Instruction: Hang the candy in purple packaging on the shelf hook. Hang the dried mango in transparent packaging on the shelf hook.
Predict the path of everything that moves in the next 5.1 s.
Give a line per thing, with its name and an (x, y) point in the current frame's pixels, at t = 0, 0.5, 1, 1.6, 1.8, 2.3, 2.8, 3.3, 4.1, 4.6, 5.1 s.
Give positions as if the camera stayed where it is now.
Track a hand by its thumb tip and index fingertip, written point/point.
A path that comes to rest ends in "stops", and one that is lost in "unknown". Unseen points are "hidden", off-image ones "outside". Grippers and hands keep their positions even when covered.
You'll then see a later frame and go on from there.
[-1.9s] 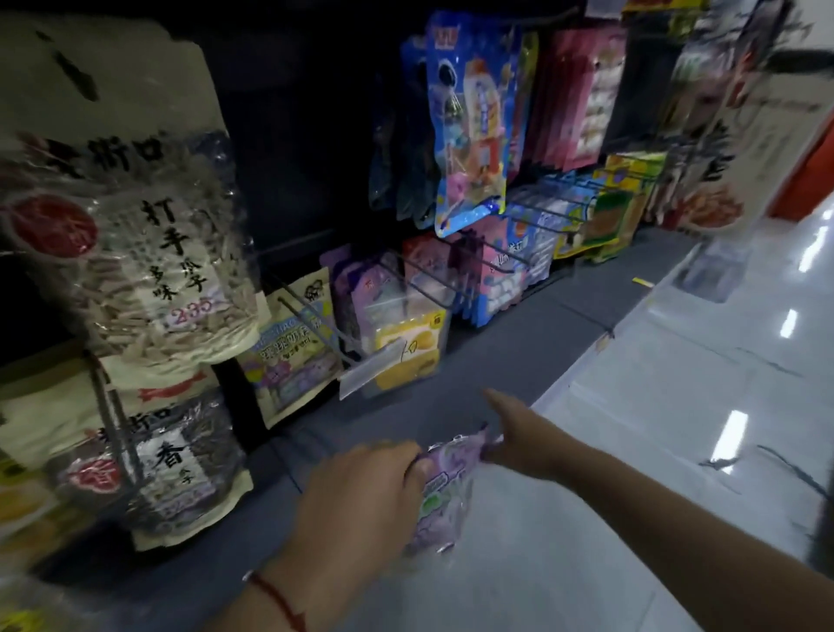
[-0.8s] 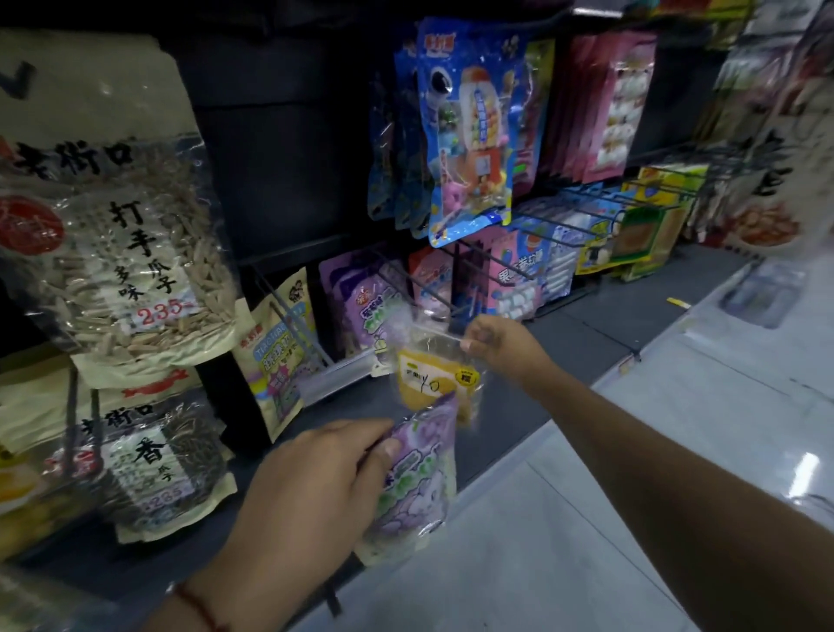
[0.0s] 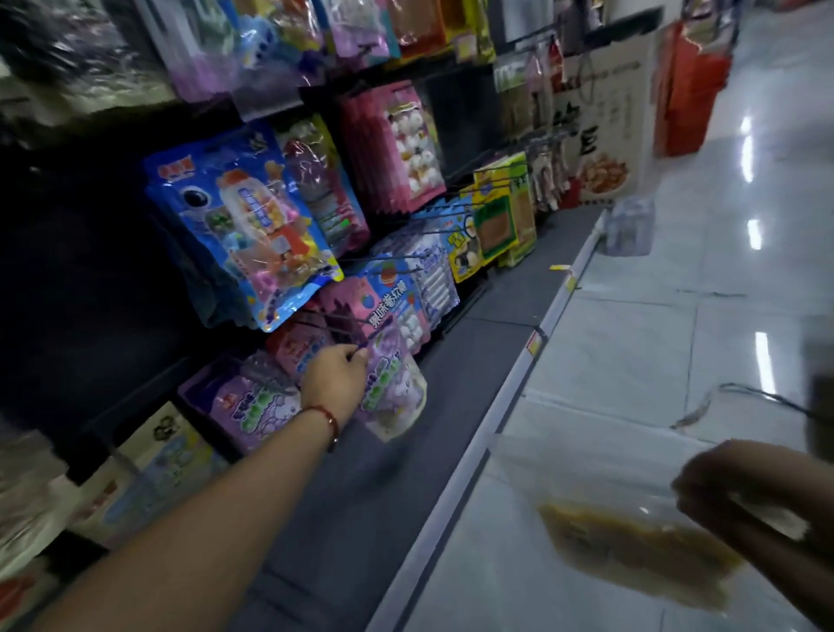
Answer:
clear bag of dried mango: hidden hidden hidden (543, 484) (461, 481) outside outside outside hidden hidden hidden

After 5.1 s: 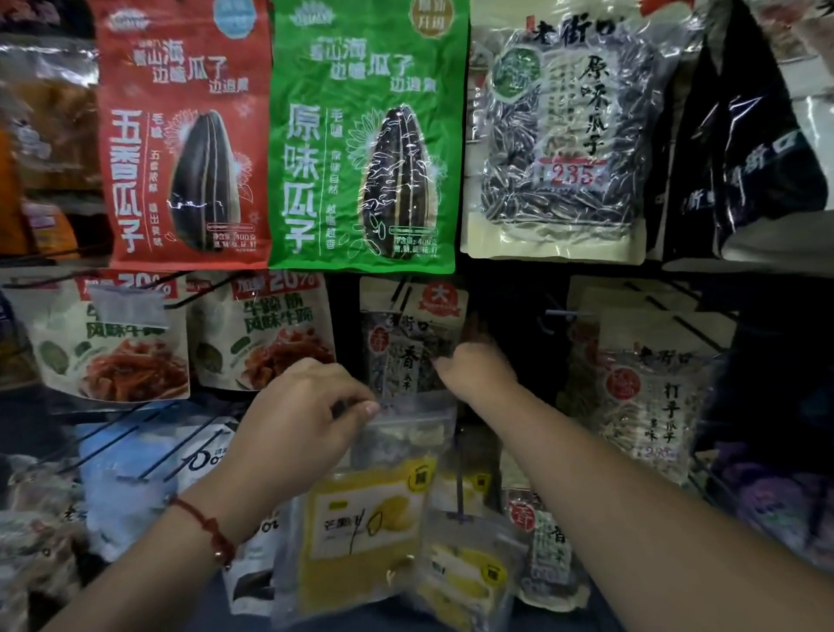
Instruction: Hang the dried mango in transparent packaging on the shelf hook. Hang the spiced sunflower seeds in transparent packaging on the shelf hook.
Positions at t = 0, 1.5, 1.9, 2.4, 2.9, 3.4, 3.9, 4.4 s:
clear bag of dried mango: (365, 511) hidden hidden hidden (403, 435) (396, 429) stops
clear bag of spiced sunflower seeds with red badge: (410, 345) hidden hidden hidden (618, 570) (626, 577) (741, 530) (731, 465)

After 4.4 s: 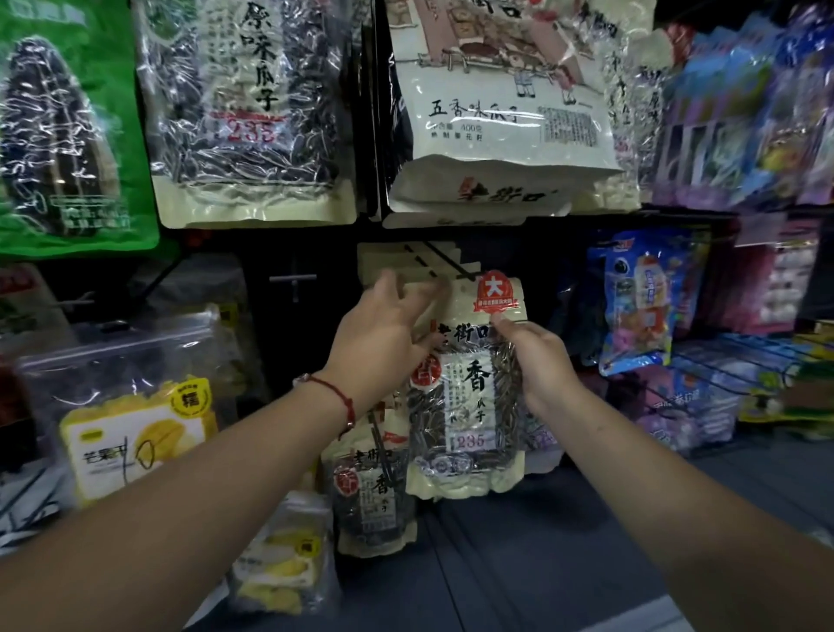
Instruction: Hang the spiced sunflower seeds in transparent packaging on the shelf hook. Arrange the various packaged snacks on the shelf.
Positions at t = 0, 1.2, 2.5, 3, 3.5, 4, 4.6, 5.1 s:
clear bag of spiced sunflower seeds with red badge: (467, 388) (443, 341) hidden hidden hidden hidden hidden hidden
left hand: (445, 331)/(437, 278) (479, 455)/(492, 374) outside outside outside outside outside unknown
right hand: (485, 308)/(485, 334) (522, 372)/(549, 345) outside outside outside outside outside unknown

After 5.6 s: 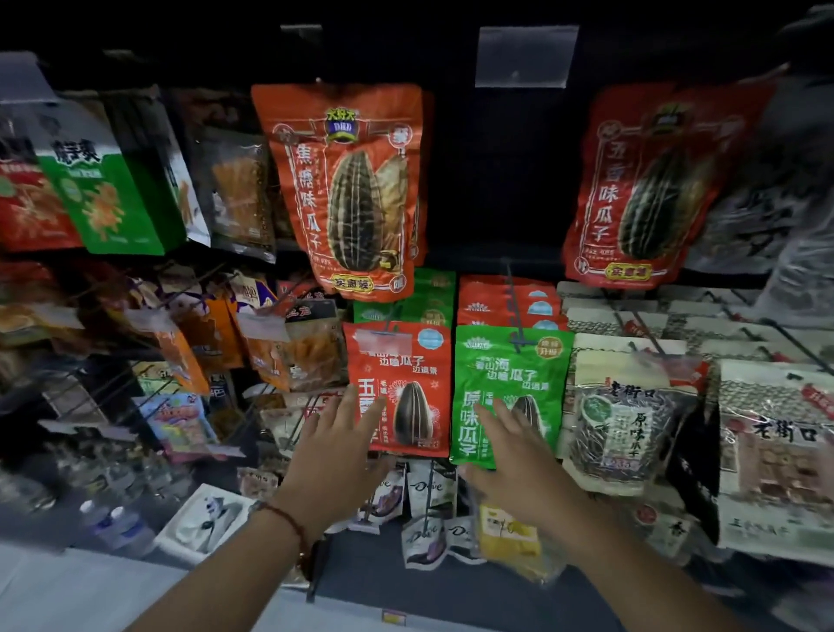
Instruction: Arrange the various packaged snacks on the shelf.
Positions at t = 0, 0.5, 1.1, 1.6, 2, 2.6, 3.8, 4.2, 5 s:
green sunflower seed bag: (511, 391) (511, 391) (501, 415) (386, 524) (337, 483) (317, 459) (370, 420) (368, 421) (338, 417)
red sunflower seed bag: (400, 388) (400, 388) (400, 388) (400, 388) (400, 388) (399, 382) (505, 413) (503, 408) (488, 393)
left hand: (395, 452)/(382, 388) (390, 407)/(388, 357) (391, 417)/(399, 369) (372, 444)/(380, 418) (328, 428)/(332, 426) (303, 402)/(298, 407) (352, 373)/(357, 382) (354, 376)/(357, 386) (342, 373)/(342, 388)
right hand: (459, 461)/(479, 392) (523, 354)/(534, 307) (519, 365)/(526, 369) (396, 447)/(404, 448) (408, 345)/(415, 320) (404, 336)/(404, 330) (520, 364)/(525, 372) (518, 353)/(522, 355) (473, 407)/(486, 369)

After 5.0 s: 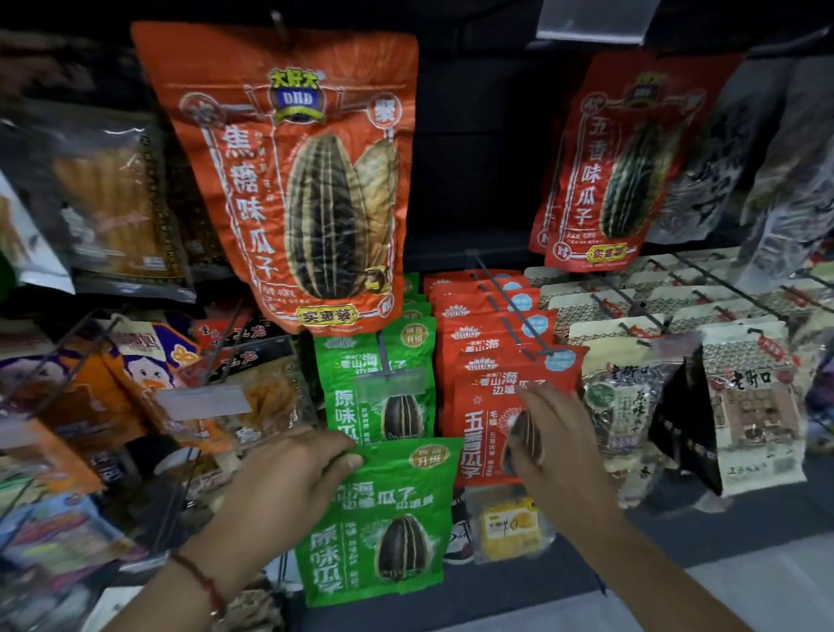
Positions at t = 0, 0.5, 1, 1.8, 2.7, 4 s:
green sunflower seed bag: (380, 519) (381, 492) (394, 452) (389, 425) stops
left hand: (362, 451)/(351, 463) (368, 427)/(350, 446) (376, 380)/(383, 379) (347, 405)/(348, 354) (548, 462)/(539, 363) (730, 374)/(721, 320)
right hand: (512, 438)/(516, 391) (402, 406)/(379, 357) (396, 368)/(387, 361) (400, 385)/(395, 345) (606, 459)/(625, 387) (781, 362)/(771, 312)

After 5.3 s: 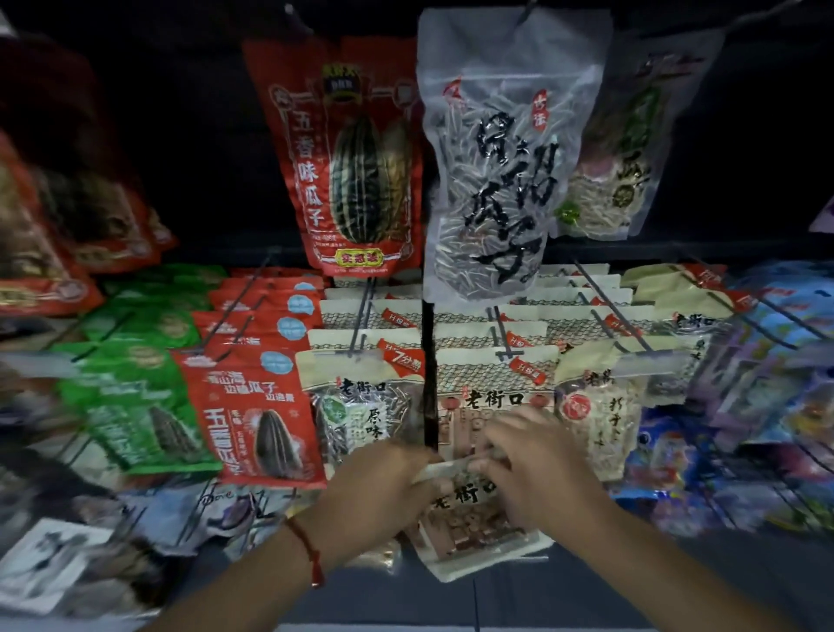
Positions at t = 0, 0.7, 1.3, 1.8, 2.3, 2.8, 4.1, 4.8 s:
white sunflower seed bag with shop illustration: (472, 515) (284, 575) (255, 555) (289, 533) (334, 452) (328, 453) (408, 542) (679, 538)
clear bag of plain sunflower seeds with green badge: (365, 410) (357, 417) (365, 477) (453, 528) (443, 524) (458, 499) (609, 512) (741, 454)
left hand: (452, 480)/(444, 469) (261, 521)/(276, 513) (232, 490)/(264, 480) (281, 467)/(297, 454) (322, 396)/(330, 401) (324, 385)/(331, 391) (467, 476)/(473, 460) (739, 440)/(685, 457)
right hand: (465, 468)/(483, 464) (388, 371)/(370, 361) (378, 437)/(378, 430) (482, 489)/(489, 484) (472, 489)/(472, 472) (501, 478)/(492, 473) (658, 477)/(658, 474) (812, 444)/(800, 443)

